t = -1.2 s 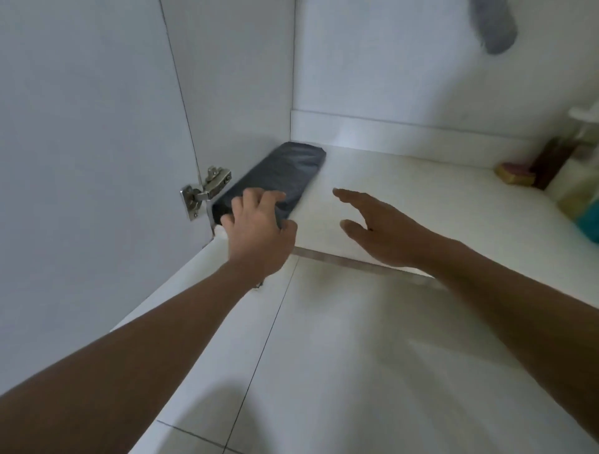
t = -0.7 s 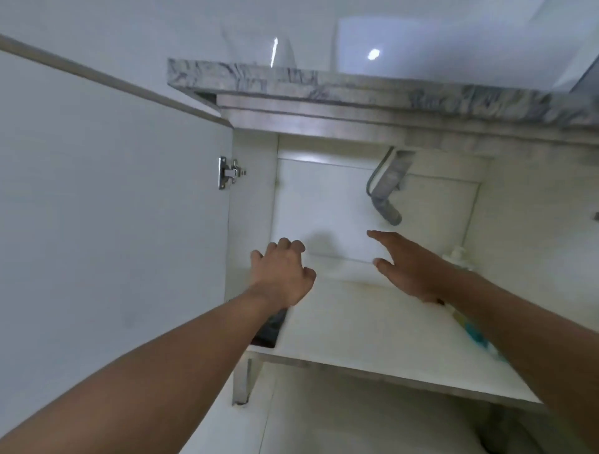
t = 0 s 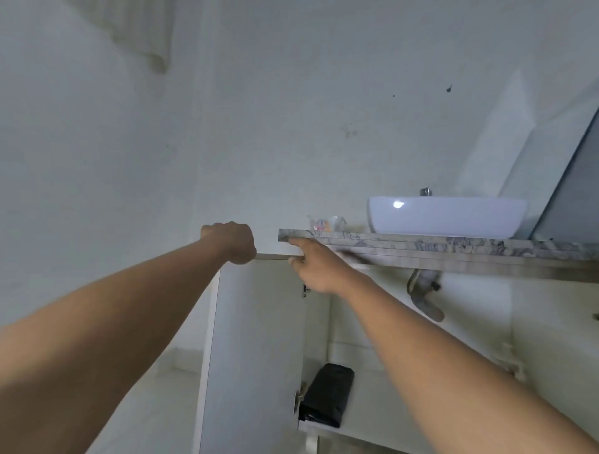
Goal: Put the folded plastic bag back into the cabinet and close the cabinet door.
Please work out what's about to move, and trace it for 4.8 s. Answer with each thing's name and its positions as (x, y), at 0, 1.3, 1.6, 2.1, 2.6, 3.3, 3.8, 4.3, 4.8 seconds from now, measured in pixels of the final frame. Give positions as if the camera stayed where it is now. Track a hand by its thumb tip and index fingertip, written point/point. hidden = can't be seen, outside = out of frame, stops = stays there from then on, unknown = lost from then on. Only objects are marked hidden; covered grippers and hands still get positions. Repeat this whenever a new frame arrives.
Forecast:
light wood-grain cabinet door: (255, 360) (373, 331) (367, 321) (375, 324) stops
light wood-grain cabinet door: hidden outside outside outside outside outside outside (535, 355) (531, 357)
left hand: (241, 245)/(238, 248) (427, 297)/(429, 264) (434, 303)/(426, 268) (416, 310)/(429, 283) outside outside outside/(580, 322) (476, 298)/(452, 278) (458, 292)/(434, 261)
right hand: (290, 257)/(288, 239) (440, 292)/(440, 266) (439, 306)/(434, 275) (471, 312)/(451, 283) outside outside (582, 262)/(596, 278) (457, 261)/(484, 272) (460, 277)/(466, 267)

